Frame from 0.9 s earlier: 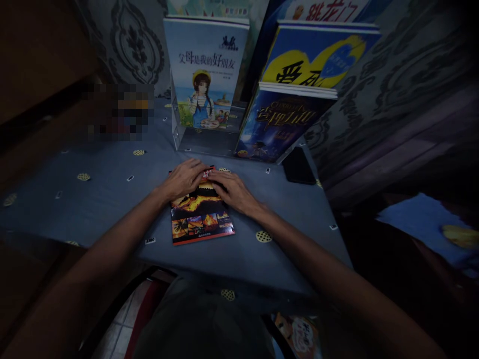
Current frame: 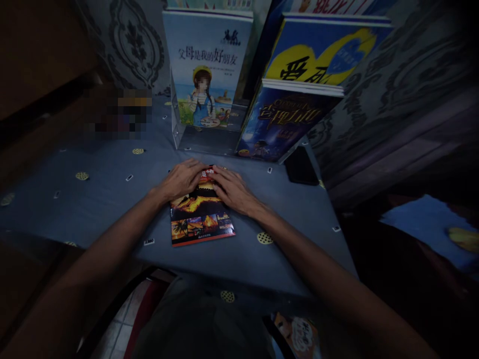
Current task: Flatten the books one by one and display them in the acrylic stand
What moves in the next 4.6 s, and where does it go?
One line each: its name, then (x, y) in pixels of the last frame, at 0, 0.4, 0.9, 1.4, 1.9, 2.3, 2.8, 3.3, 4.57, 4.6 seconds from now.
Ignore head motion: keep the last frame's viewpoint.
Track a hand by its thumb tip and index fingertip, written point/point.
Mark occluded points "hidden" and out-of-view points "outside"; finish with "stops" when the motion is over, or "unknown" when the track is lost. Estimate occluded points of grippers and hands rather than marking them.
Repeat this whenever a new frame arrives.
red book with Great Wall cover: (200, 206) (200, 207) (199, 204) (199, 205) (197, 205) (197, 202) (203, 192) (207, 181) stops
left hand: (203, 173)/(210, 169) (203, 173)/(210, 169) (189, 165)/(194, 164) (181, 160)/(176, 167) (185, 157)/(169, 172) (185, 143)/(175, 165) (181, 135)/(187, 151) (192, 179)/(206, 171) stops
right hand: (213, 186)/(205, 175) (210, 181)/(205, 168) (211, 185)/(206, 171) (207, 207)/(208, 180) (206, 208)/(208, 180) (209, 197)/(221, 160) (221, 182)/(218, 178) (229, 174)/(226, 170) stops

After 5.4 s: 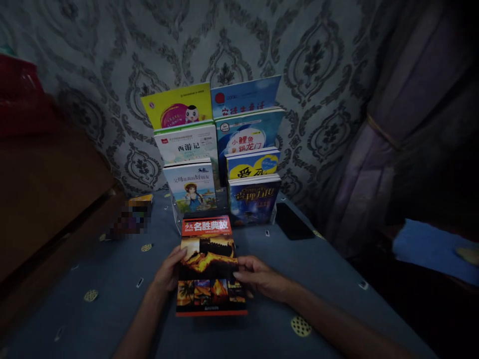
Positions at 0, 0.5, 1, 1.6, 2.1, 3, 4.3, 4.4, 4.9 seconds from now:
left hand: (189, 249)/(194, 244) (185, 258)/(192, 236) (185, 260)/(195, 241) (184, 267)/(195, 248) (183, 270)/(195, 247) (184, 272)/(193, 254) (191, 255)/(198, 246) (189, 253)/(198, 246) (175, 237)/(192, 228)
right hand: (234, 276)/(224, 274) (235, 278)/(227, 277) (233, 277)/(223, 274) (232, 280)/(224, 278) (231, 284)/(223, 280) (229, 285)/(223, 283) (231, 265)/(227, 266) (231, 266)/(227, 265) (234, 261)/(225, 256)

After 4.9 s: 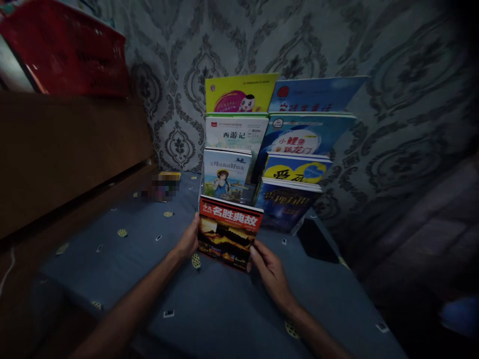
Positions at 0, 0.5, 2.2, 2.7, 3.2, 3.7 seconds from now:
red book with Great Wall cover: (227, 236) (226, 236) (230, 163) (230, 162) (224, 165) (226, 166)
left hand: (201, 210)/(216, 208) (201, 211)/(211, 208) (197, 146)/(212, 147) (201, 149)/(212, 156) (200, 156)/(207, 165) (203, 156)/(210, 163)
right hand: (250, 247)/(240, 242) (252, 248)/(239, 246) (255, 175)/(246, 168) (252, 171)/(244, 165) (247, 176)/(240, 166) (245, 177)/(240, 167)

